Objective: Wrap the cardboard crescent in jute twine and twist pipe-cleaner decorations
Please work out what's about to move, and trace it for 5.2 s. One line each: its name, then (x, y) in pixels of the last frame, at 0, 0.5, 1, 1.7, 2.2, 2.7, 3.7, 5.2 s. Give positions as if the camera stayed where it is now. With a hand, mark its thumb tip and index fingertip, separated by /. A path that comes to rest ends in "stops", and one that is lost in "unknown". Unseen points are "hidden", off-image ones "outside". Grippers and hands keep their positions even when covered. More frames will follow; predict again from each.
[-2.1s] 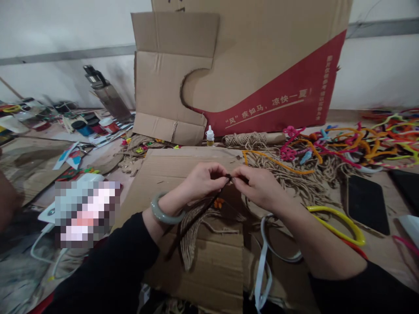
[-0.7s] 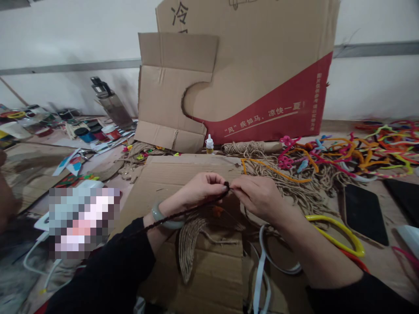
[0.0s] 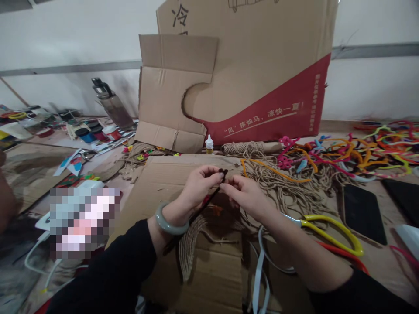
dark brown pipe cleaner: (221, 178) (224, 174) (227, 177) (228, 183) (227, 180) (227, 182) (230, 184) (225, 189)
left hand: (226, 175)/(220, 174) (225, 176)/(221, 178) (227, 181)/(225, 176) (226, 183)/(225, 178) (227, 185)/(227, 176) (226, 183)/(226, 180) (232, 184)/(230, 185) (230, 187)/(226, 191)
right hand: (220, 185)/(227, 193) (231, 182)/(236, 185) (230, 179)/(228, 186) (230, 185)/(229, 192) (231, 183)/(229, 190) (231, 185)/(226, 186) (236, 183)/(231, 186) (236, 192)/(227, 192)

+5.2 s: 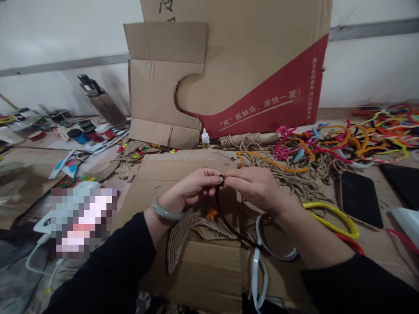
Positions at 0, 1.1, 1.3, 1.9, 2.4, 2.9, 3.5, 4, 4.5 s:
dark brown pipe cleaner: (221, 182) (221, 182) (221, 183) (223, 184) (227, 179) (217, 173) (227, 176) (228, 182) (226, 177)
left hand: (226, 181)/(222, 184) (228, 182)/(223, 184) (227, 182)/(223, 185) (226, 185)/(223, 189) (224, 184)/(227, 185) (218, 166)/(212, 164) (227, 177)/(224, 176) (227, 180)/(224, 180) (223, 174)/(220, 174)
right hand: (232, 185)/(223, 185) (231, 182)/(224, 182) (233, 183)/(226, 186) (232, 184)/(227, 186) (229, 183)/(230, 185) (218, 183)/(221, 178) (233, 171)/(226, 172) (231, 180)/(226, 181) (238, 271)/(235, 281)

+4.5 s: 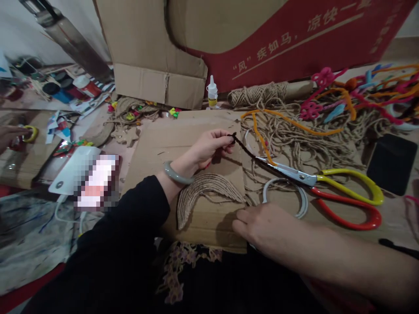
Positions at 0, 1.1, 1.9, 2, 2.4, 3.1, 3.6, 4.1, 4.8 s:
dark brown pipe cleaner: (237, 141) (235, 119) (235, 130) (235, 131) (234, 127) (234, 132) (233, 131) (232, 133) (236, 129)
left hand: (233, 139)/(230, 139) (232, 125)/(230, 125) (237, 132)/(233, 132) (235, 133)/(235, 132) (233, 124)/(231, 124) (235, 127)/(232, 128) (234, 128)/(232, 130) (235, 133)/(232, 136) (233, 132)/(237, 130)
right hand: (244, 229)/(241, 238) (249, 120)/(241, 118) (240, 129)/(239, 134) (240, 129)/(240, 134) (237, 130)/(233, 132) (241, 129)/(235, 133) (241, 126)/(236, 130) (243, 133)/(234, 135) (240, 128)/(241, 134)

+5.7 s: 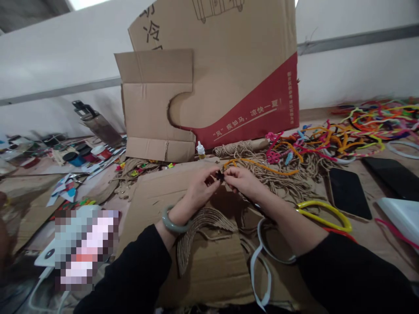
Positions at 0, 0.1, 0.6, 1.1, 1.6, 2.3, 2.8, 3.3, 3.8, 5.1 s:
left hand: (220, 182)/(221, 170) (220, 181)/(221, 171) (220, 179)/(220, 174) (222, 180)/(222, 174) (220, 180)/(221, 173) (220, 180)/(222, 175) (216, 178)/(220, 176) (218, 182)/(218, 184) (222, 180)/(220, 173) (216, 172)/(213, 172)
right hand: (223, 179)/(225, 181) (223, 179)/(225, 182) (220, 180)/(223, 183) (221, 176)/(221, 178) (219, 177)/(220, 179) (224, 179)/(216, 180) (223, 179)/(219, 182) (222, 182)/(223, 187) (221, 175)/(225, 177) (304, 184)/(300, 180)

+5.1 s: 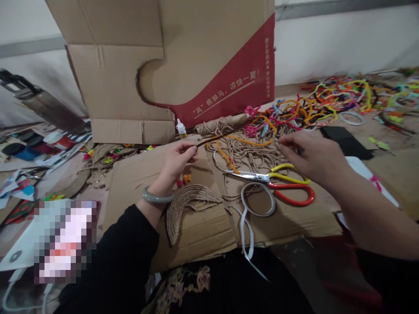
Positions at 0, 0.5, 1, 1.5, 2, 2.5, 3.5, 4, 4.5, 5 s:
dark brown pipe cleaner: (198, 146) (201, 147) (200, 145) (204, 148) (203, 148) (205, 150) (203, 148) (204, 149) (207, 155) (205, 148)
scissors with yellow and red handles: (276, 181) (271, 179) (281, 167) (252, 177) (250, 177) (250, 177) (246, 177) (250, 165) (262, 165) (262, 165)
left hand: (198, 147)/(196, 148) (201, 149)/(197, 150) (200, 148)/(197, 148) (205, 150)/(200, 150) (204, 150)/(199, 150) (207, 152)/(202, 152) (204, 149)/(199, 149) (205, 153)/(203, 146) (211, 161)/(210, 156) (202, 152)/(201, 148)
right hand: (277, 148)/(274, 146) (286, 186)/(268, 171) (285, 175)/(274, 160) (246, 183)/(241, 168) (244, 184)/(239, 169) (243, 185)/(237, 170) (239, 184)/(235, 173) (251, 170)/(249, 159) (209, 156)/(212, 160) (204, 147)/(209, 151)

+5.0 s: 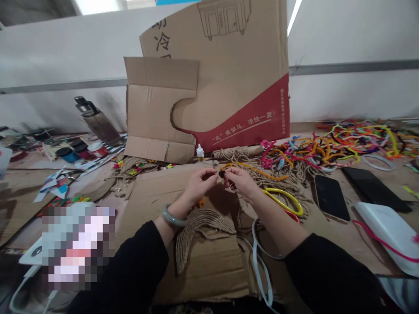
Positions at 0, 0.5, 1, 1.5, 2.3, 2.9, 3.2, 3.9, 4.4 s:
right hand: (222, 173)/(225, 178) (221, 177)/(223, 181) (225, 176)/(222, 173) (224, 180)/(219, 182) (223, 182)/(221, 184) (222, 177)/(222, 180) (225, 176)/(224, 179) (223, 179)/(222, 182) (222, 180)/(219, 177)

